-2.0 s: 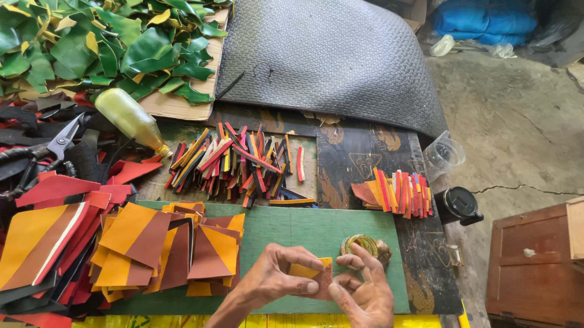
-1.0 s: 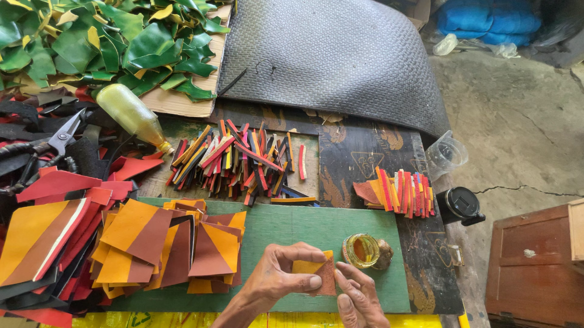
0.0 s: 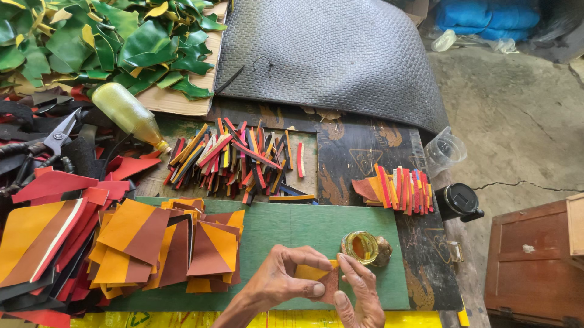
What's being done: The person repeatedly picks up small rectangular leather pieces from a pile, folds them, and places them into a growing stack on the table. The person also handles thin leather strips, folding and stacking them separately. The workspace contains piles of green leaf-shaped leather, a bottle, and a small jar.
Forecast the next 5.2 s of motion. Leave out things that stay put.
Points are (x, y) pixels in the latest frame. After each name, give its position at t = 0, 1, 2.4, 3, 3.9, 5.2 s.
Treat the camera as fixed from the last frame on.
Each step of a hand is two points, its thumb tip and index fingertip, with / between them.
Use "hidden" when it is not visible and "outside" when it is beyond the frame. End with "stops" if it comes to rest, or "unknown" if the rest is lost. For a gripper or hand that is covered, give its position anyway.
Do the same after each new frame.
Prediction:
yellow and brown leather piece: (320, 279) (380, 191) (366, 190) stops
red and black leather strip: hidden hidden hidden hidden (301, 183) (312, 251)
left hand: (319, 290)/(329, 269) (375, 190)/(377, 183) (251, 96)/(252, 93) (243, 156)/(244, 159) (298, 170)/(296, 171) (303, 265)/(311, 242)
right hand: (338, 292)/(345, 260) (383, 278)/(372, 266) (386, 268)/(364, 252) (387, 273)/(370, 265) (386, 273)/(370, 263) (383, 266)/(368, 260)

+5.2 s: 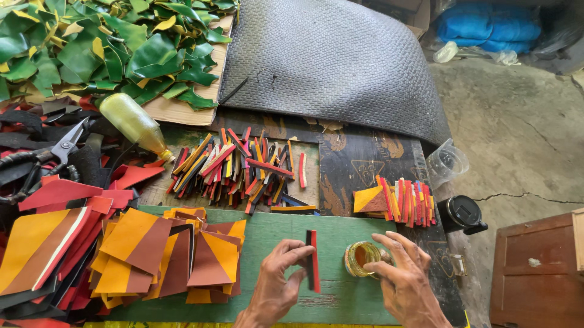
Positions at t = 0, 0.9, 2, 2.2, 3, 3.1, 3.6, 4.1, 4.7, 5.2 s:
red and black leather strip: (313, 261) (326, 291) (323, 276) (324, 276) (323, 272) (321, 269) (321, 268) (321, 265) (343, 285) (356, 198)
left hand: (303, 274)/(311, 251) (322, 303)/(326, 265) (321, 286)/(322, 249) (323, 284)/(323, 249) (322, 286)/(320, 247) (320, 283)/(317, 243) (321, 283)/(317, 241) (317, 276)/(314, 238) (340, 303)/(341, 260) (355, 203)/(348, 181)
right hand: (384, 275)/(369, 269) (340, 296)/(343, 259) (335, 313)/(332, 279) (338, 313)/(334, 277) (334, 309)/(332, 282) (334, 310)/(331, 285) (330, 309)/(330, 288) (333, 320)/(330, 304) (360, 297)/(358, 258) (389, 288)/(383, 273)

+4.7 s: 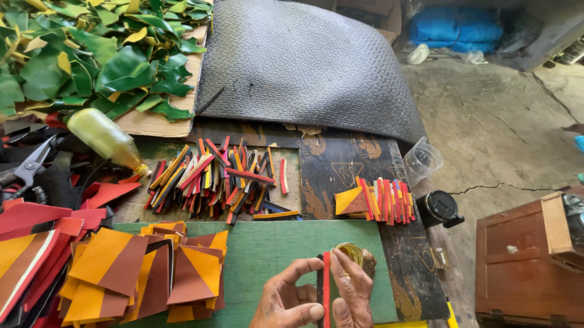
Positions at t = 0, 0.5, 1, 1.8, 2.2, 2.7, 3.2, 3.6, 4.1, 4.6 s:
red and black leather strip: (324, 290) (335, 201) (363, 198) (355, 201) stops
yellow and brown leather piece: (194, 275) (194, 275) (194, 275) (194, 275) (197, 267) (205, 254) (281, 269) stops
left hand: (321, 308)/(322, 264) (335, 206)/(327, 184) (362, 198)/(356, 182) (333, 203)/(333, 189) (198, 305)/(199, 283) (194, 301)/(197, 281) (280, 302)/(280, 288) (291, 308)/(279, 280) (288, 302)/(282, 280) (279, 298)/(281, 278)
right hand: (341, 300)/(339, 260) (371, 288)/(364, 274) (367, 286)/(354, 273) (365, 273)/(353, 271) (368, 276)/(354, 271) (371, 278)/(356, 271) (367, 277)/(353, 271) (366, 272)/(352, 270) (369, 274)/(353, 270) (348, 297)/(352, 272)

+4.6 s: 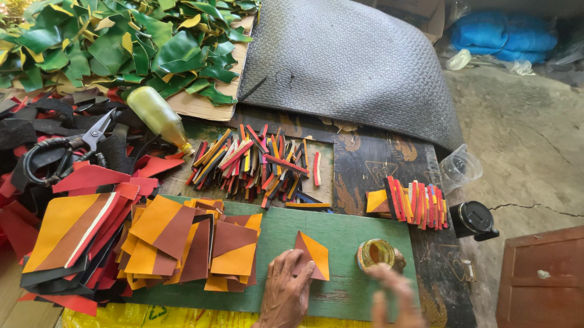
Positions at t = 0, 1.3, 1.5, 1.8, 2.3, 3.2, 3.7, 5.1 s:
yellow and brown leather piece: (311, 256) (323, 278) (320, 275) (323, 277) (325, 280) (323, 278) (314, 265) (326, 271)
left hand: (307, 282)/(311, 263) (322, 297)/(326, 272) (319, 284)/(325, 261) (325, 292)/(325, 261) (327, 294)/(328, 264) (325, 292)/(328, 261) (318, 275)/(315, 247) (325, 283)/(327, 254)
right hand: (378, 288)/(384, 264) (341, 294)/(373, 262) (353, 296)/(369, 264) (353, 295)/(356, 265) (353, 297)/(355, 267) (352, 305)/(353, 270) (340, 308)/(342, 287) (353, 287)/(353, 256)

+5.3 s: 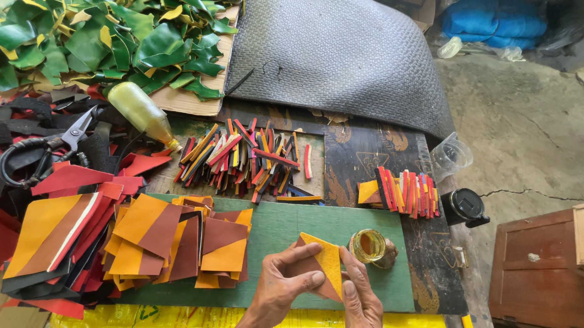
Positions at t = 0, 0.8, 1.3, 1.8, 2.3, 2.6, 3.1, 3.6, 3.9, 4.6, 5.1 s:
yellow and brown leather piece: (319, 266) (311, 250) (326, 242) (377, 187) (378, 191) (378, 187) (371, 185) stops
red and brown leather strip: (276, 158) (276, 158) (276, 158) (276, 158) (276, 158) (276, 158) (276, 158) (278, 158) (290, 148) (332, 257) (344, 273)
left hand: (319, 277)/(321, 249) (314, 261)/(307, 234) (329, 253)/(321, 227) (372, 194)/(369, 180) (374, 201)/(369, 193) (374, 193)/(369, 182) (288, 136)/(284, 126) (265, 154)/(266, 157) (280, 151)/(281, 152) (334, 248)/(334, 234) (338, 283)/(341, 255)
right hand: (348, 282)/(347, 251) (340, 299)/(342, 275) (349, 288)/(354, 266) (407, 282)/(406, 264) (407, 281)/(407, 265) (402, 272)/(393, 250) (396, 266)/(374, 248) (393, 268)/(376, 256) (394, 266)/(377, 255) (371, 270)/(370, 253) (350, 279)/(359, 247)

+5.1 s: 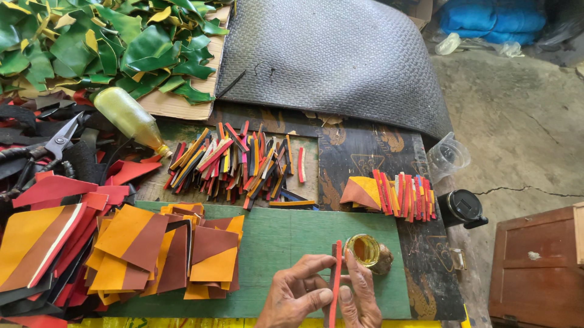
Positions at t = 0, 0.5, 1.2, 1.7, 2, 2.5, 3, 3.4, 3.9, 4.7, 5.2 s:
red and brown leather strip: (335, 283) (335, 282) (329, 272) (335, 277) (329, 269) (330, 257) (330, 254) (327, 254) (347, 281) (364, 187) (379, 194)
left hand: (328, 293)/(333, 264) (328, 293)/(332, 258) (327, 284)/(327, 244) (329, 293)/(333, 249) (326, 285)/(326, 242) (330, 280)/(326, 238) (330, 278)/(327, 235) (327, 277)/(323, 234) (335, 308)/(345, 258) (364, 199)/(357, 169) (377, 203)/(376, 178)
right hand: (342, 288)/(351, 256) (349, 302)/(346, 266) (338, 311)/(336, 274) (343, 302)/(344, 267) (341, 310)/(337, 293) (342, 310)/(342, 271) (343, 310)/(344, 273) (342, 310)/(339, 284) (361, 291)/(358, 249) (417, 324)/(401, 293) (412, 316)/(400, 289)

